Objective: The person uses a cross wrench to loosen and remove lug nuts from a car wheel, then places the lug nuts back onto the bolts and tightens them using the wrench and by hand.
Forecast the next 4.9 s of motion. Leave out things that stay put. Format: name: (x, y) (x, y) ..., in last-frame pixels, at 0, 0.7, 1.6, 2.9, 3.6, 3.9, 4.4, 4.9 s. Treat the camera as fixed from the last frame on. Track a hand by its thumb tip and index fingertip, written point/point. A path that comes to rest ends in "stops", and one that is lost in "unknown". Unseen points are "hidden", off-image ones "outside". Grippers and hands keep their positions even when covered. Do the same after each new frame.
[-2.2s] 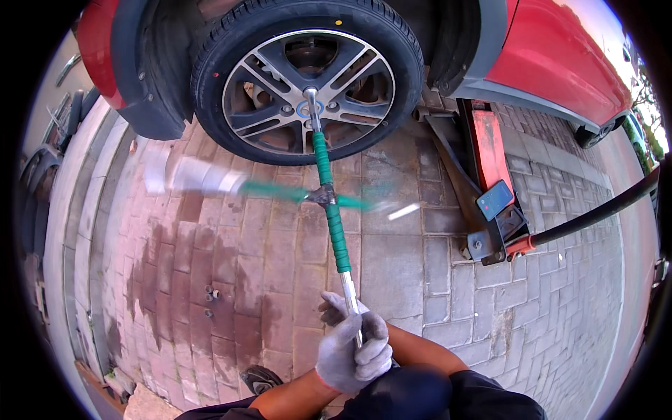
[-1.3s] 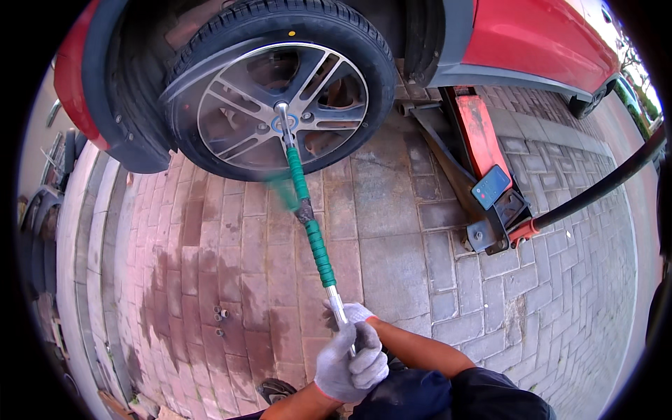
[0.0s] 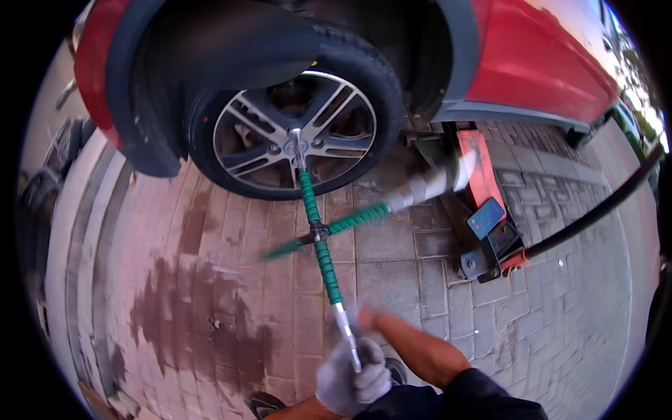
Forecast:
cross wrench with green grips: (318, 232) (311, 245) (310, 254) (309, 250) stops
grey work glove with orange cuff: (344, 319) (367, 275) (365, 237) (481, 249) (482, 245) stops
left hand: (345, 340)/(375, 362) (343, 363)/(361, 379) (329, 343)/(349, 356) (317, 334)/(346, 347) stops
right hand: (360, 256)/(363, 247) (345, 262)/(353, 246) (342, 239)/(331, 225) (485, 220)/(472, 231) stops

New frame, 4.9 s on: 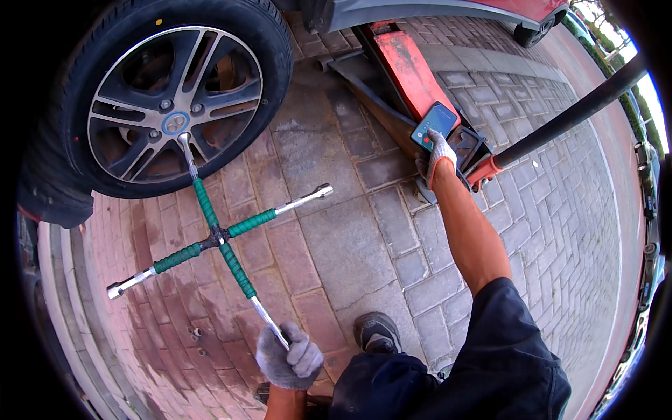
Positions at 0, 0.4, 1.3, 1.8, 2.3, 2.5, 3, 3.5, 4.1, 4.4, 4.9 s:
cross wrench with green grips: (217, 237) (218, 236) (229, 236) (230, 240) (222, 239) (225, 236) (229, 234) (235, 220) (229, 233) (231, 232) (237, 226)
grey work glove with orange cuff: (438, 157) (438, 157) (327, 320) (371, 331) (314, 309) (326, 313) (330, 330) (327, 332) stops
left hand: (263, 328)/(298, 334) (263, 328)/(298, 334) (303, 319)/(300, 303) (303, 327)/(307, 321) (298, 328)/(305, 316) (298, 332)/(315, 323) (284, 324)/(310, 329) (288, 320)/(325, 326) (296, 318)/(324, 321) stops
right hand: (430, 130)/(425, 143) (432, 129)/(426, 143) (296, 325)/(293, 318) (394, 341)/(373, 334) (432, 146)/(428, 158) (435, 135)/(428, 149) (306, 240)/(301, 238) (276, 235)/(266, 216) (323, 338)/(319, 337) (324, 343)/(322, 343) (272, 238)/(279, 216)

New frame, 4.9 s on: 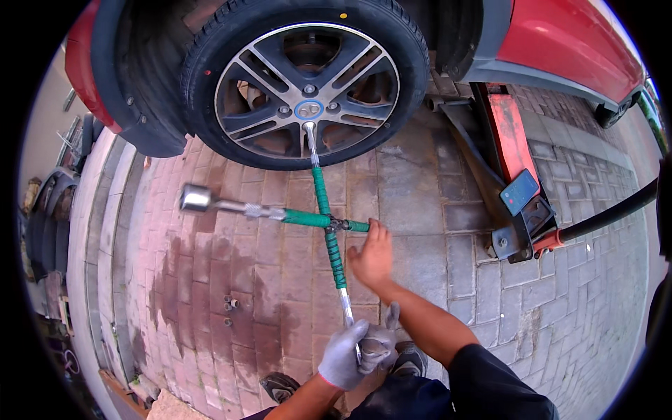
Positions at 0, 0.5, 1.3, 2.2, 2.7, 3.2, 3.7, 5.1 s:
cross wrench with green grips: (331, 224) (311, 233) (305, 231) stops
grey work glove with orange cuff: (378, 342) (370, 343) (365, 342) (348, 320) (345, 316) (344, 310) (345, 310) (354, 312)
left hand: (357, 323)/(381, 335) (356, 322)/(377, 334) (355, 319)/(367, 331) (335, 319)/(343, 322) (333, 312)/(338, 313) (334, 307)/(338, 308) (336, 306)/(338, 308) (320, 302)/(350, 307)
right hand: (354, 246)/(367, 228) (369, 223)/(370, 214) (370, 160)/(394, 157) (522, 208)/(524, 215) (515, 195)/(533, 198) (513, 197)/(535, 195) (512, 198)/(536, 194) (468, 241)/(462, 247)

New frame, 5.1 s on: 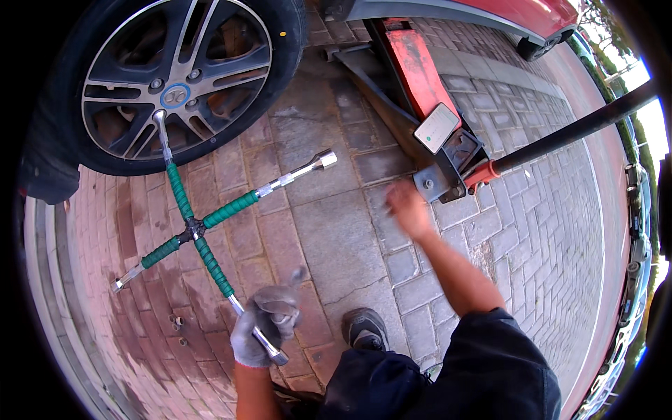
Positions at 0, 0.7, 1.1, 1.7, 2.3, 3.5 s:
smartphone: (437, 127) (437, 127) (437, 127) (446, 119) outside hidden
grey work glove with orange cuff: (279, 302) (310, 262) (290, 288) (245, 284) (160, 380) hidden
left hand: (240, 303)/(275, 297) (254, 282)/(265, 276) (256, 282)/(271, 273) (223, 279)/(233, 268) (134, 368)/(138, 353) unknown
right hand: (390, 191)/(385, 198) (335, 253)/(322, 247) (379, 178)/(390, 176) (435, 126)/(467, 129) outside/(560, 406) unknown

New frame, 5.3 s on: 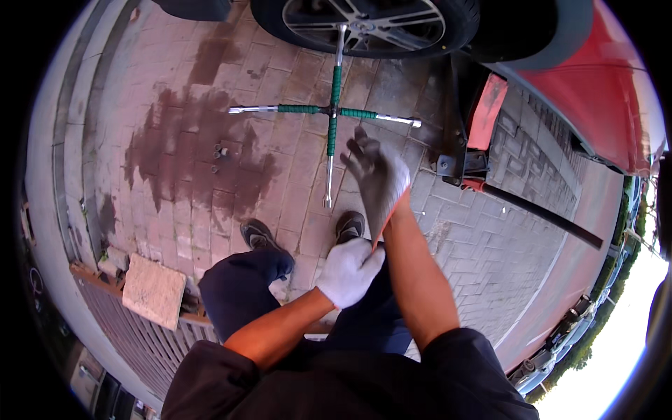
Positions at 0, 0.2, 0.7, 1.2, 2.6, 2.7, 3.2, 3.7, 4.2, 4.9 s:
cross wrench with green grips: (333, 111) (333, 111) (337, 120) (371, 124) (367, 115) (369, 115) (360, 116) (363, 116) (359, 116) (350, 126)
grey work glove with orange cuff: (378, 178) (423, 107) (401, 128) (438, 136) (567, 230) (583, 234) (572, 238) (572, 243) (577, 245) (362, 135)
black floor jack handle: (544, 213) (544, 213) (544, 213) (544, 213) (540, 214) (542, 216) (536, 215) (536, 217) (535, 214) (515, 185)
left hand: (380, 252)/(370, 262) (333, 177)/(325, 176) (342, 194)/(342, 202) (371, 195)/(370, 201) (369, 178)/(367, 181) (368, 177)/(367, 179) (364, 175)/(362, 177) (364, 173)/(361, 176) (360, 168)/(358, 172) (301, 123)/(291, 122)
right hand: (386, 144)/(368, 133) (408, 86)/(405, 74) (386, 112)/(392, 121) (421, 115)/(428, 126) (580, 217)/(575, 238) (592, 219)/(584, 231) (587, 218)/(583, 226) (588, 231)/(586, 229) (587, 233)/(588, 223) (362, 116)/(349, 123)

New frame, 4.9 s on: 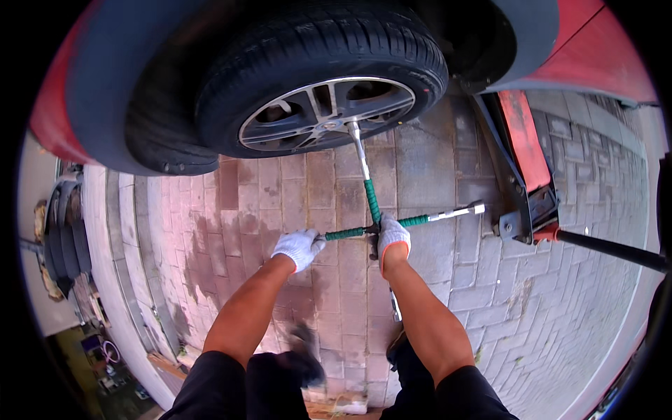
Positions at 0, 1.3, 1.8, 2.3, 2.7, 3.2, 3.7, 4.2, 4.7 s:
cross wrench with green grips: (377, 229) (364, 231) (362, 233) (341, 248) (347, 243) (342, 243) (344, 233) (346, 240) (373, 243)
grey work glove with orange cuff: (393, 236) (460, 210) (440, 206) (461, 229) (460, 228) (459, 239) (426, 255) (468, 214) (506, 235)
left hand: (322, 243)/(315, 241) (311, 245)/(292, 246) (300, 260)/(278, 266) (290, 262)/(273, 263) (294, 255)/(280, 257) (301, 248)/(293, 245) (342, 229)/(329, 233) (311, 250)/(297, 251) (344, 248)/(332, 249)
right hand: (386, 215)/(374, 228) (443, 208)/(448, 209) (437, 186)/(435, 196) (481, 201)/(467, 214) (478, 200)/(467, 214) (487, 206)/(471, 211) (423, 216)/(426, 216) (467, 183)/(460, 192) (517, 192)/(510, 208)

